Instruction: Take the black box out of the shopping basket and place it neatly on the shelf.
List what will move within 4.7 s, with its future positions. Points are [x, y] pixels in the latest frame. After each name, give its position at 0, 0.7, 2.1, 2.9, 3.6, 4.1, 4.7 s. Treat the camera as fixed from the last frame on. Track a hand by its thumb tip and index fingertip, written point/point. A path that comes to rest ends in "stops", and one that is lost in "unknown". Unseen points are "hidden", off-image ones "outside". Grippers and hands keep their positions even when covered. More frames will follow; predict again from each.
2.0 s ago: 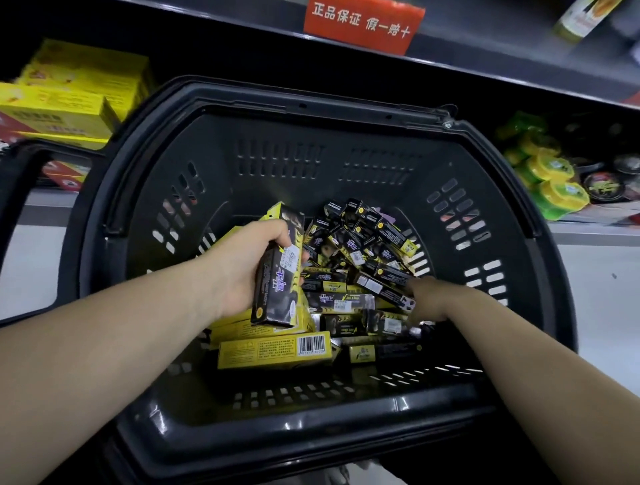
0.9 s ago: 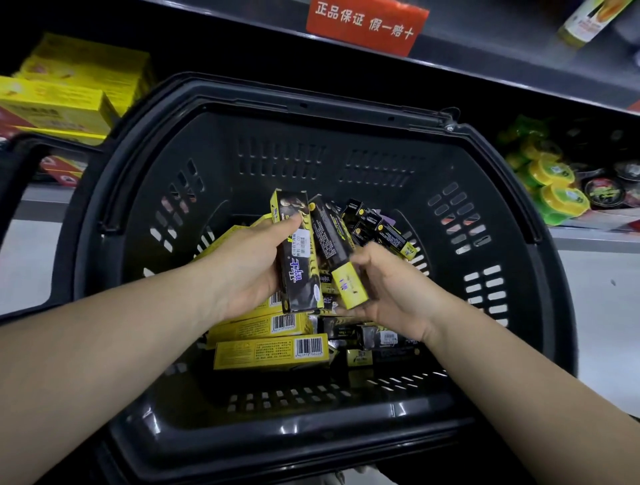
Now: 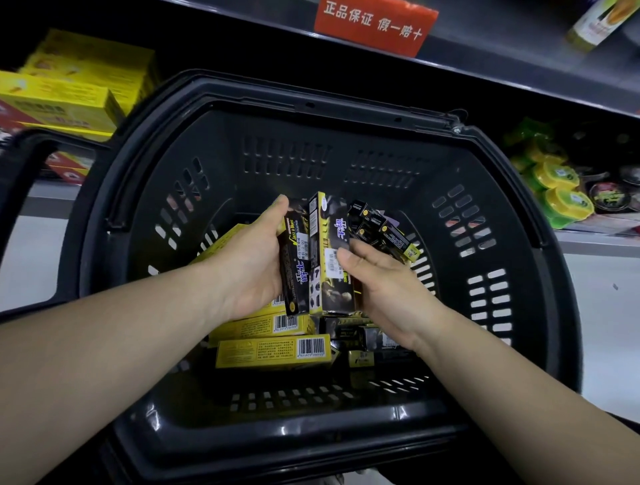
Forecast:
black shopping basket: [323, 275] [323, 275] [323, 275] [323, 275] [323, 275] [418, 251] [490, 269]
black and yellow box: [294, 260] [287, 317] [305, 285] [364, 210] [145, 124] [106, 122] [168, 181]
black and yellow box: [333, 253] [338, 310] [332, 288] [394, 218] [200, 118] [158, 119] [190, 180]
black and yellow box: [387, 338] [387, 338] [387, 344] [450, 236] [222, 127] [211, 149] [201, 168]
left hand: [292, 198]/[333, 224] [364, 290]/[347, 279] [355, 287]/[329, 251] [431, 194]/[375, 181] [197, 116]/[192, 103] [171, 114]/[163, 111] [230, 178]/[188, 162]
right hand: [333, 252]/[317, 245] [346, 306]/[335, 254] [393, 354]/[391, 329] [450, 212]/[410, 206] [231, 93]/[198, 104] [235, 160]/[239, 148] [348, 208]/[335, 189]

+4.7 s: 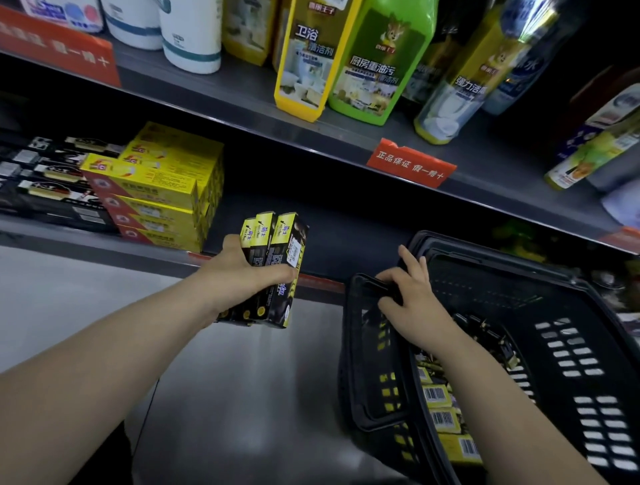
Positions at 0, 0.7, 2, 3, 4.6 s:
black shopping basket: [500, 370] [507, 395] stops
black and yellow box: [243, 265] [216, 231] [174, 244] [153, 245] [185, 263]
black and yellow box: [260, 266] [231, 236] [196, 261] [186, 263] [234, 235]
black and yellow box: [286, 268] [255, 222] [254, 234] [224, 246] [232, 247]
left hand: [297, 271]/[256, 247] [265, 206]/[237, 216] [206, 245]/[186, 246] [193, 245]/[172, 254] [189, 253]/[189, 252]
right hand: [379, 297]/[370, 281] [242, 268]/[249, 231] [252, 228]/[242, 231] [226, 254]/[225, 239] [238, 256]/[247, 229]

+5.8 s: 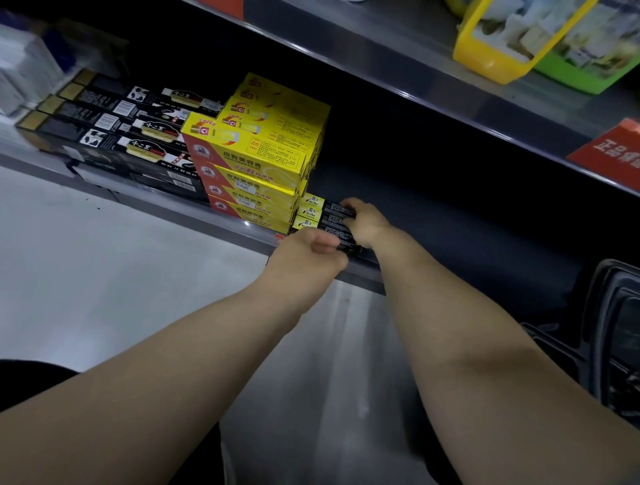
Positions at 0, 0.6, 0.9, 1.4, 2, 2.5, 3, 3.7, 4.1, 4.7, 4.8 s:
black and yellow box: hidden outside outside [574, 467] outside outside outside outside outside outside outside
left hand: [342, 250]/[345, 233] [638, 376]/outside outside outside outside outside outside outside outside outside outside
right hand: [346, 219]/[340, 202] [631, 345]/[638, 330] outside outside/[593, 441] outside [605, 428]/[592, 406] [582, 459]/[583, 421] outside outside outside outside

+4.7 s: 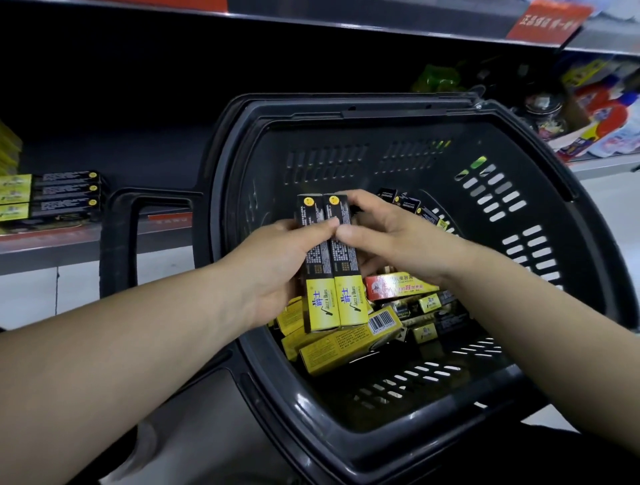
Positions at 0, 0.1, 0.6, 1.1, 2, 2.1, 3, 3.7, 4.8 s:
black and yellow box: [317, 263] [313, 266] [313, 273] [309, 268] [300, 256] [298, 255] [279, 223] outside outside
black and yellow box: [346, 260] [341, 262] [338, 272] [336, 267] [332, 251] [330, 250] [318, 217] [12, 198] outside
black and yellow box: hidden hidden hidden [388, 269] [375, 241] [373, 247] [370, 227] [124, 146] [59, 168]
left hand: [342, 223]/[343, 227] [337, 229]/[338, 231] [341, 242]/[338, 241] [337, 236]/[331, 238] [355, 225]/[348, 224] [351, 229]/[345, 223] [336, 195]/[342, 199] [1, 168]/[21, 167] outside
right hand: [336, 222]/[322, 202] [361, 207]/[349, 197] [438, 314]/[408, 286] [399, 259]/[401, 243] [345, 172]/[331, 204] [346, 179]/[327, 209] [339, 187]/[320, 174] [2, 148]/[2, 118] [22, 171]/[14, 167]

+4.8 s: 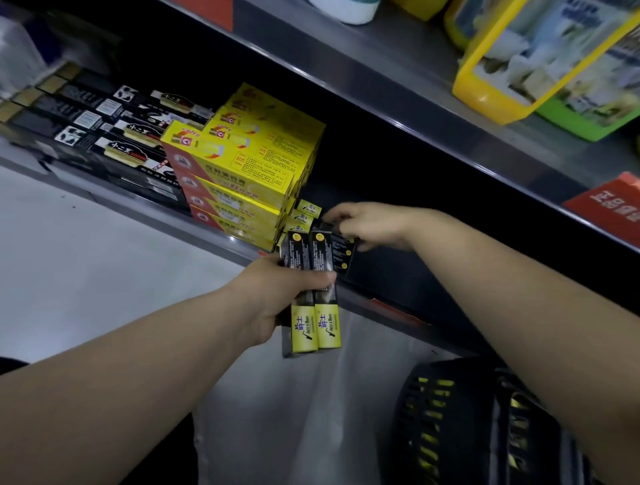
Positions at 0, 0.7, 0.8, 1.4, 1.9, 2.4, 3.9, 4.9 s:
black and yellow box: [300, 293] [302, 290] [301, 287] [302, 276] [339, 255] [344, 191] [418, 252] [418, 252]
black and yellow box: [325, 290] [353, 194] [337, 201] [330, 205] stops
left hand: [337, 280]/[329, 268] [341, 265]/[316, 252] [337, 262]/[309, 254] [330, 250]/[301, 237] [336, 276]/[325, 252] [317, 270]/[329, 261] outside outside/[624, 460]
right hand: [336, 233]/[321, 218] [377, 178]/[383, 184] [360, 187]/[363, 191] [344, 226]/[356, 213] [340, 271]/[328, 246] [365, 201]/[359, 186] outside outside

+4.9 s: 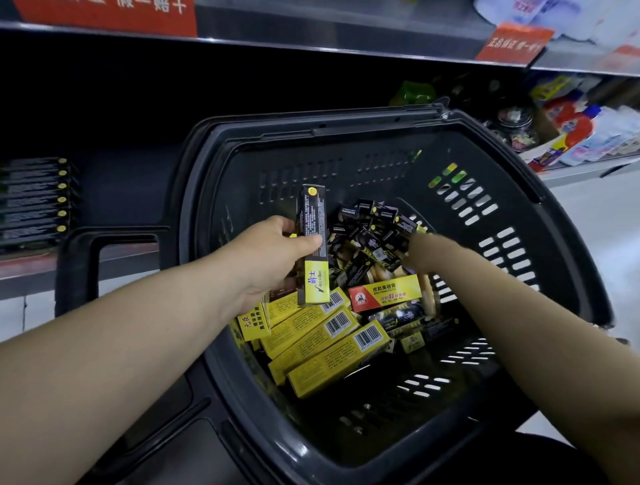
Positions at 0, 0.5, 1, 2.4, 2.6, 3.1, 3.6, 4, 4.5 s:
black and yellow box: [314, 244] [315, 247] [312, 247] [301, 241] [297, 243] [302, 247] [294, 223] [193, 196] outside
black and yellow box: hidden hidden [407, 229] [324, 245] [321, 248] [324, 255] [319, 231] [235, 207] outside
black and yellow box: hidden hidden hidden hidden hidden [382, 219] [360, 218] [283, 205] [46, 182]
left hand: [320, 237]/[316, 231] [320, 244]/[319, 240] [319, 246]/[317, 235] [340, 244]/[331, 240] [332, 254]/[321, 238] [332, 262]/[325, 242] [327, 227]/[316, 210] [240, 198]/[235, 212] outside
right hand: [405, 263]/[416, 252] [398, 248]/[412, 238] [396, 273]/[405, 236] [318, 200]/[310, 206] [377, 214]/[379, 210] [394, 244]/[393, 226] [351, 185]/[329, 189] [243, 152]/[236, 159] outside/[3, 124]

